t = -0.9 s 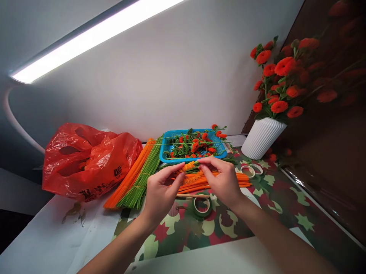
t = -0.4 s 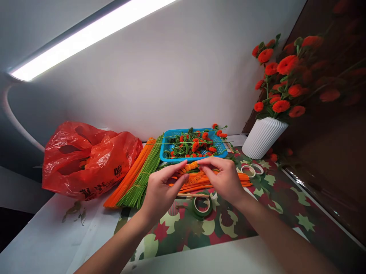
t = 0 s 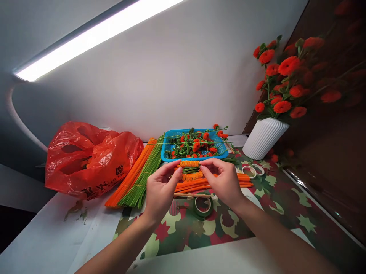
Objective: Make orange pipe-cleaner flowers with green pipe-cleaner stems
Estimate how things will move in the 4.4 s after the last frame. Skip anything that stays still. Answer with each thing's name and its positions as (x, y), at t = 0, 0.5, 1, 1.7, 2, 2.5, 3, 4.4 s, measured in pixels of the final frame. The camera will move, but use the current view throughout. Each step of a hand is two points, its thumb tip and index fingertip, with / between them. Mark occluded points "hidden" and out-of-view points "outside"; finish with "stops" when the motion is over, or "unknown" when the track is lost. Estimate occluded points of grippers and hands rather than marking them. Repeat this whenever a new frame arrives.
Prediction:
coiled orange pipe-cleaner flower ring: (190, 170) (195, 167) (194, 166) (196, 166) (196, 167) (193, 169) (184, 182) (194, 188)
left hand: (183, 169)/(183, 162) (189, 176)/(192, 171) (188, 172)/(184, 163) (189, 175)/(190, 172) (190, 176)/(191, 173) (180, 164)/(182, 162) (178, 163)/(174, 158) (192, 187)/(189, 197)
right hand: (202, 166)/(198, 167) (206, 163)/(200, 167) (204, 162)/(202, 163) (205, 163)/(203, 167) (204, 165)/(203, 170) (199, 164)/(202, 167) (194, 186)/(196, 184) (192, 185)/(214, 194)

